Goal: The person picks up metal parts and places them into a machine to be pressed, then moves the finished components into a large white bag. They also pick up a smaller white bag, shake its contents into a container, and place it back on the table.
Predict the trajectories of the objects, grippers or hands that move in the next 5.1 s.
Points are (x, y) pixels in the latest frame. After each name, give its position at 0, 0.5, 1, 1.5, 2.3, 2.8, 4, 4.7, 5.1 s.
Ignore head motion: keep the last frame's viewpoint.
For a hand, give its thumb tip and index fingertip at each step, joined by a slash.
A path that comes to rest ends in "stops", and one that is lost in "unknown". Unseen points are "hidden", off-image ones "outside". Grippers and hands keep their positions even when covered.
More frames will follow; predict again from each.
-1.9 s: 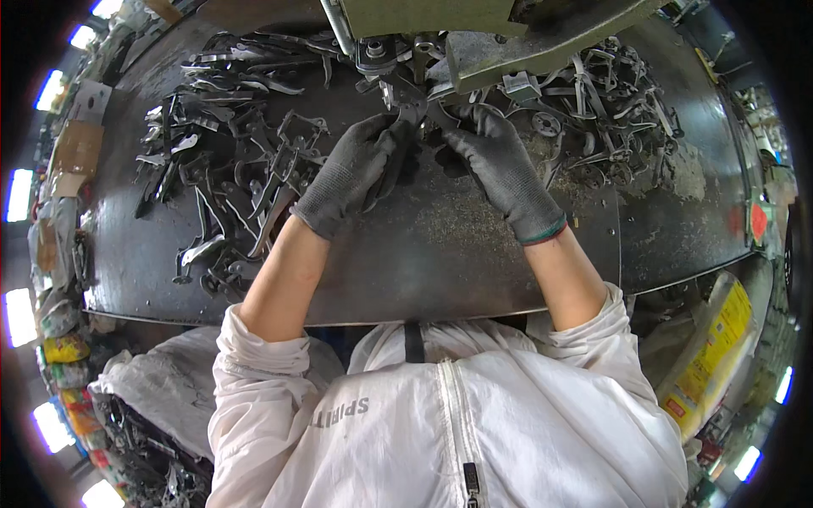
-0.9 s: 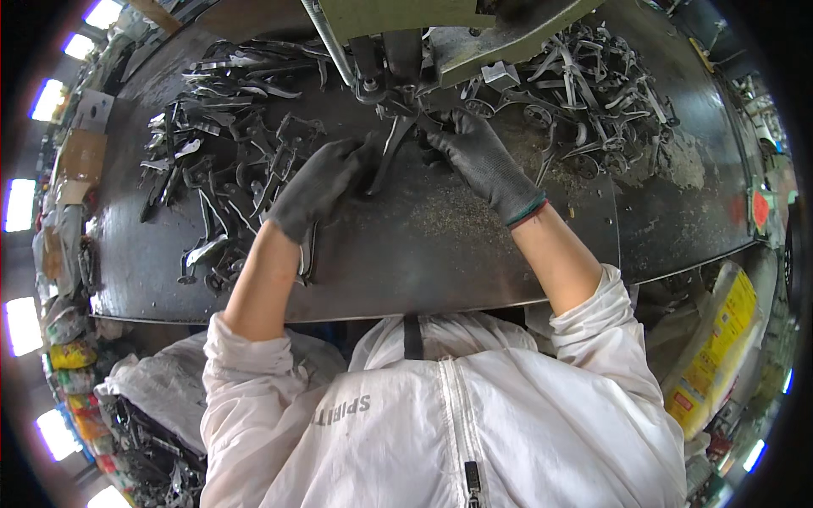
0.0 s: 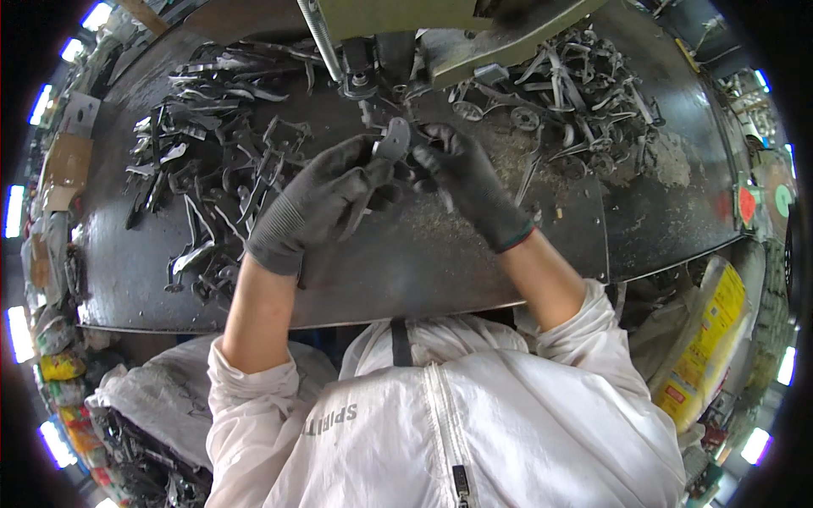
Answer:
dark curved metal lever handle: (365, 201) (323, 250) (323, 250) (323, 250) (323, 250) (323, 250) hidden hidden hidden
metal plier body with jaw: (417, 133) (336, 240) (336, 240) (336, 240) (336, 240) (336, 240) hidden hidden hidden
dark curved metal lever handle: (376, 171) (353, 163) (371, 142) (373, 159) (404, 162) (351, 149) hidden hidden hidden
metal plier body with jaw: hidden hidden (479, 134) (399, 115) (408, 123) (397, 122) hidden hidden hidden
dark curved metal lever handle: hidden hidden hidden hidden (242, 100) (308, 144) (373, 146) (367, 168) (387, 171)
left hand: (390, 162)/(399, 157) (359, 158)/(360, 157) (376, 134)/(375, 131) (361, 133)/(358, 130) (197, 91)/(199, 84) (285, 181)/(290, 163) (373, 139)/(382, 134) (266, 93)/(260, 80) (276, 157)/(275, 136)
right hand: (415, 147)/(409, 143) (506, 100)/(504, 78) (455, 103)/(452, 95) (408, 124)/(405, 125) (419, 137)/(415, 139) (397, 162)/(400, 147) (416, 128)/(419, 120) (415, 143)/(413, 132) (420, 148)/(420, 137)

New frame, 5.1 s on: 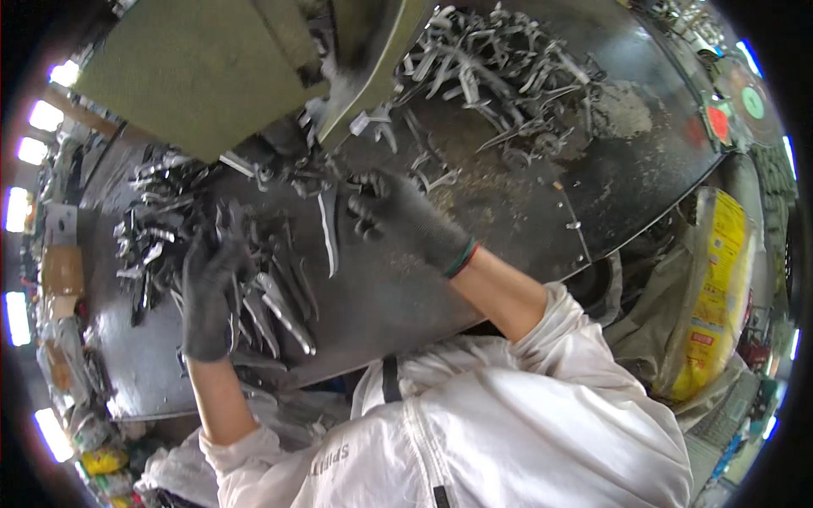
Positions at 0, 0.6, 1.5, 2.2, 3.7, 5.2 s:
dark curved metal lever handle: (231, 241) (290, 245) (320, 201) (318, 221) hidden hidden
metal plier body with jaw: hidden (467, 87) (334, 170) (326, 169) hidden hidden
metal plier body with jaw: hidden hidden hidden hidden (379, 177) (341, 176)
left hand: (227, 249)/(222, 229) (294, 221)/(307, 225) (306, 198)/(314, 197) (240, 149)/(235, 142) (314, 227)/(318, 221) (235, 182)/(238, 168)
right hand: (351, 199)/(352, 186) (488, 72)/(471, 39) (344, 187)/(340, 186) (347, 191)/(346, 177) (405, 178)/(390, 169) (347, 188)/(341, 180)

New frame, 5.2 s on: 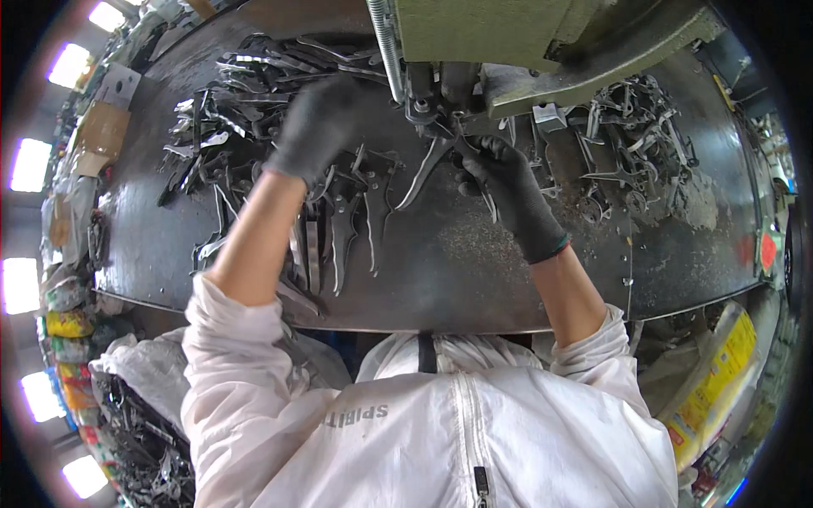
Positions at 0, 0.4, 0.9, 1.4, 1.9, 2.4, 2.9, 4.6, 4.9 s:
dark curved metal lever handle: hidden hidden (298, 128) (423, 160) (386, 176) (403, 171) (421, 162) (375, 237) (375, 237)
metal plier body with jaw: hidden hidden hidden hidden hidden (483, 121) (473, 144) (397, 225) (397, 225)
metal plier body with round jaw: hidden hidden hidden hidden hidden hidden hidden (539, 190) (502, 141)
left hand: (345, 104)/(351, 92) (269, 101)/(278, 91) (317, 128)/(313, 99) (421, 172)/(412, 164) (391, 165)/(391, 172) (409, 164)/(408, 162) (426, 151)/(428, 139) (408, 167)/(403, 166) (404, 158)/(402, 159)
right hand: (466, 159)/(460, 149) (465, 154)/(460, 146) (463, 169)/(457, 159) (491, 104)/(496, 97) (488, 145)/(497, 115) (486, 129)/(498, 114) (468, 138)/(463, 135) (545, 157)/(529, 146) (537, 154)/(531, 137)

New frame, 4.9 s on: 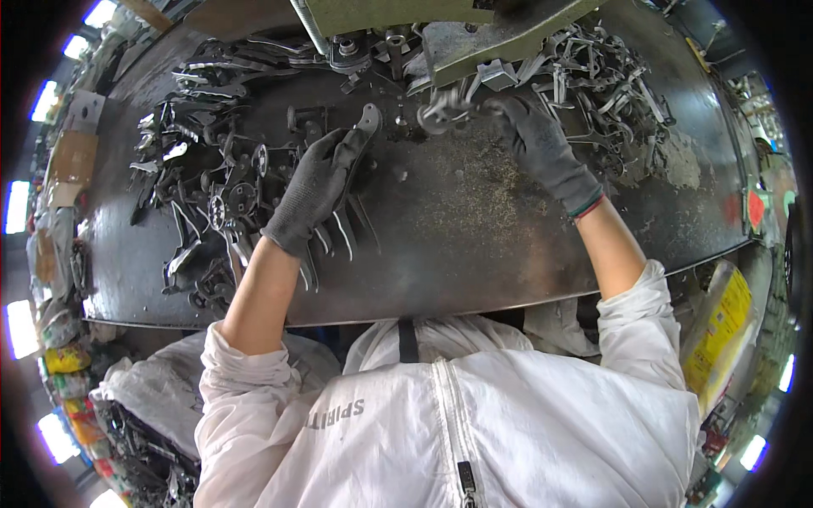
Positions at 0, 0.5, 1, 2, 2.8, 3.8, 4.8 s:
dark curved metal lever handle: (357, 146) (374, 135) (380, 140) (398, 166) hidden hidden hidden
metal plier body with round jaw: (464, 112) (426, 108) (406, 106) (412, 118) hidden hidden hidden
dark curved metal lever handle: hidden hidden hidden (230, 70) (358, 152) (381, 141) (402, 164)
metal plier body with jaw: hidden hidden hidden hidden hidden (402, 112) (423, 123)
left hand: (361, 140)/(362, 141) (384, 118)/(387, 117) (389, 124)/(387, 125) (231, 85)/(228, 76) (362, 163)/(356, 158) (385, 140)/(388, 139) (204, 65)/(208, 53)
right hand: (502, 122)/(495, 105) (426, 118)/(418, 111) (423, 129)/(413, 117) (424, 143)/(422, 137) (537, 46)/(546, 34) (414, 122)/(411, 118) (427, 145)/(422, 135)

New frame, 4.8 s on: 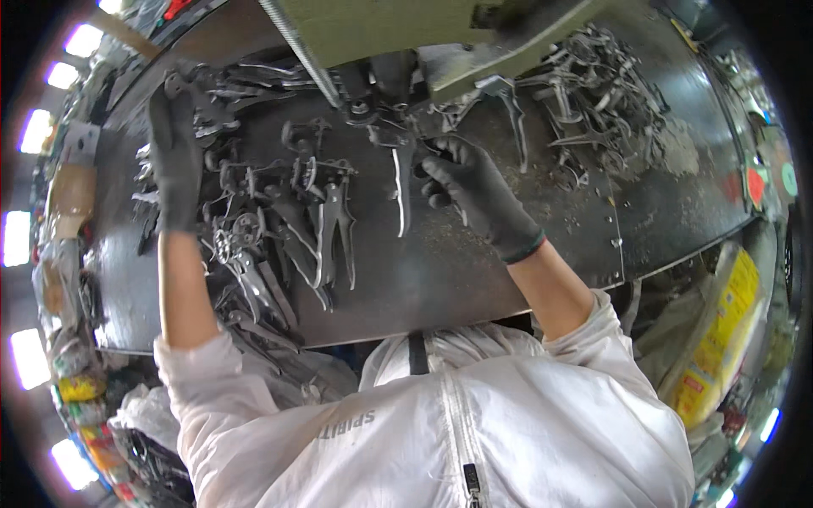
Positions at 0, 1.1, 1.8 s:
dark curved metal lever handle: (403, 184) (380, 222) (380, 222)
metal plier body with jaw: (419, 140) (397, 208) (397, 208)
dark curved metal lever handle: (175, 95) (384, 158) (385, 168)
metal plier body with jaw: (511, 108) (434, 124) (419, 135)
left hand: (193, 102)/(195, 88) (381, 143)/(384, 145) (358, 123)/(348, 128)
right hand: (425, 163)/(419, 153) (435, 136)/(424, 127) (431, 156)/(423, 143)

